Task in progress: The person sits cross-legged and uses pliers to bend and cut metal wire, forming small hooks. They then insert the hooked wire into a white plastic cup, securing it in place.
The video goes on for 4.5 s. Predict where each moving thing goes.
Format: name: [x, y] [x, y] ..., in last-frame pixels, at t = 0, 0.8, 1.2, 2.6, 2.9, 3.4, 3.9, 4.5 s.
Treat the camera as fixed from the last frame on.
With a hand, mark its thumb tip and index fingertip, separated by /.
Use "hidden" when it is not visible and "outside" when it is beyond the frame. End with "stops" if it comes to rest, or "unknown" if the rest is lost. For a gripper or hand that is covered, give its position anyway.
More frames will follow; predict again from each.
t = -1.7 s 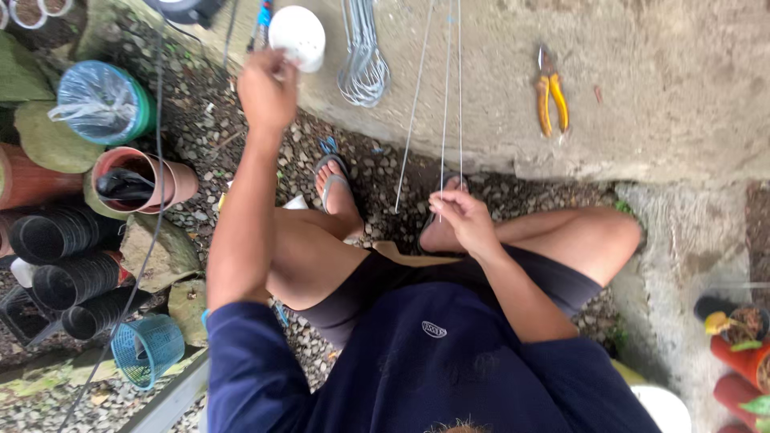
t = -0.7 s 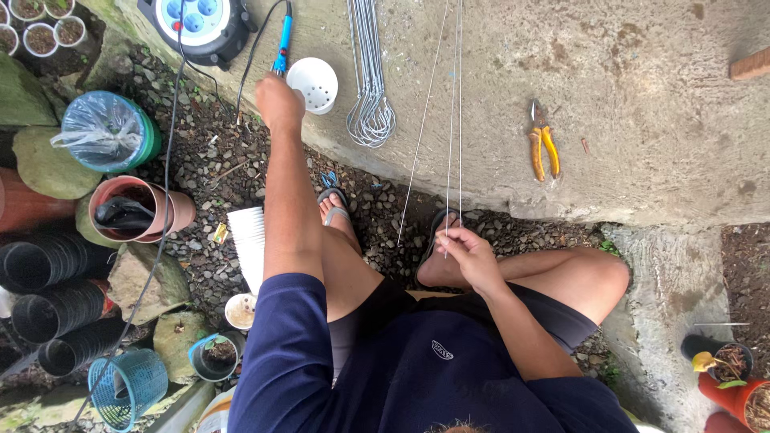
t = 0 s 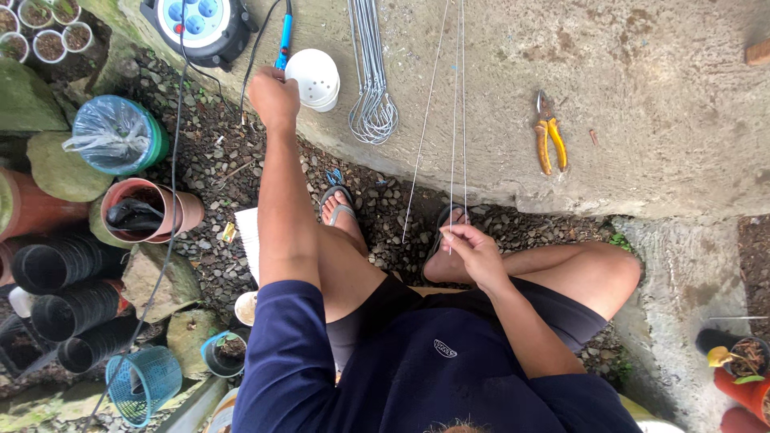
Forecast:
white plastic cup: [312, 77] [374, 156] [428, 263] stops
three-strand wire hanger: [455, 120] [461, 143] [450, 197] [447, 210] [447, 209] [447, 208] [446, 209] [440, 214]
left hand: [285, 82]/[280, 75] [339, 158]/[346, 150] [404, 249]/[410, 244] [429, 267]/[429, 259] [428, 267]/[428, 260] [428, 266]/[429, 259] [427, 268]/[429, 260] [434, 280]/[428, 268]
right hand: [446, 234]/[440, 229] [454, 230]/[450, 224] [444, 237]/[446, 234] [443, 248]/[443, 241] [442, 248]/[442, 242] [441, 249]/[442, 243] [442, 249]/[441, 244] [434, 258]/[435, 252]

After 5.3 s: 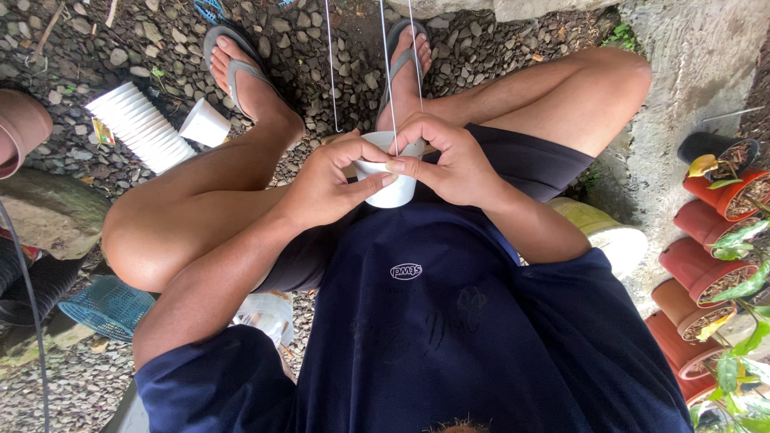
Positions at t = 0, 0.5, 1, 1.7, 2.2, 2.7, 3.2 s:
white plastic cup: [387, 171] [386, 174] [393, 194] [391, 184] [390, 187] [393, 195] [398, 202]
three-strand wire hanger: [389, 72] [387, 76] [386, 81] [387, 81] [398, 82] [392, 87] [389, 89]
left hand: [391, 182]/[392, 168] [395, 187]/[382, 178] [394, 191]/[389, 186] [394, 190]/[383, 181] [394, 194]/[386, 180] [396, 193]/[395, 172] [402, 175]/[402, 167]
right hand: [394, 167]/[399, 153] [389, 174]/[397, 162] [391, 175]/[397, 166] [397, 183]/[401, 169] [397, 183]/[402, 172] [412, 178]/[407, 169] [412, 183]/[411, 178]

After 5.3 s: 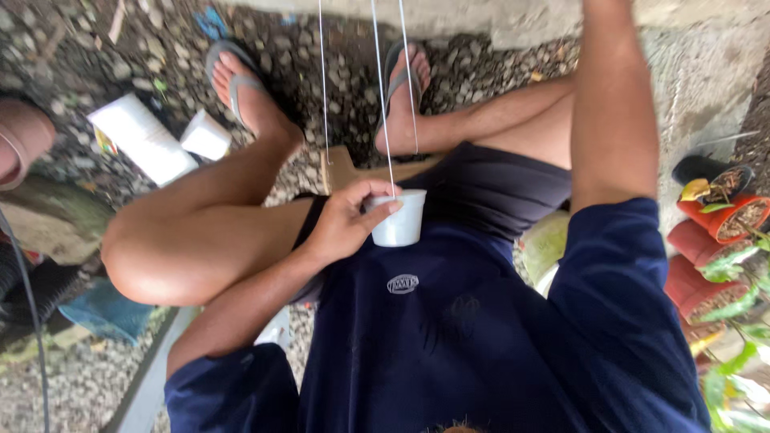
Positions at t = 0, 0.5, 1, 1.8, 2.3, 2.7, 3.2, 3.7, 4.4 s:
three-strand wire hanger: [381, 90] [386, 104] [388, 108] [391, 106] [393, 104] [394, 106] stops
yellow-handled pliers: hidden [504, 63] [448, 185] [447, 186] [447, 188] [445, 190] [444, 191] [454, 192] [449, 195]

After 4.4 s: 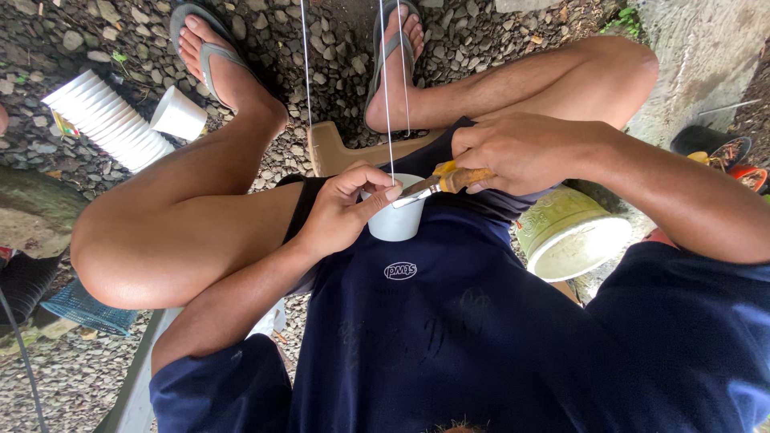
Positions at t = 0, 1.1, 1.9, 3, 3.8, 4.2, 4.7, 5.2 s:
right hand: [472, 197]/[456, 184] [466, 203]/[470, 189] [459, 206]/[462, 191] [459, 208]/[464, 191] [460, 207]/[465, 189] [463, 209]/[462, 192] [468, 203]/[462, 184] [469, 203]/[470, 186]

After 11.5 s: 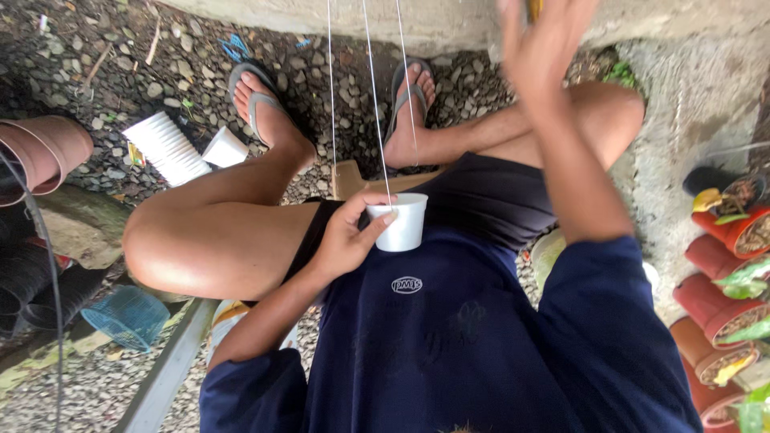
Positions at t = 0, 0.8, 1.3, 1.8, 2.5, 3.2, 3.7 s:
white plastic cup: [399, 223] [400, 220] [399, 219] [410, 220] [412, 224] [423, 216] [409, 223]
three-strand wire hanger: [375, 99] [385, 115] [380, 106] [381, 104] [366, 72] [386, 62] [411, 119]
left hand: [392, 215]/[393, 202] [395, 220]/[393, 207] [406, 232]/[389, 181] [417, 226]/[407, 200] [417, 226]/[412, 191] [428, 209]/[420, 193] [397, 223]/[400, 217]

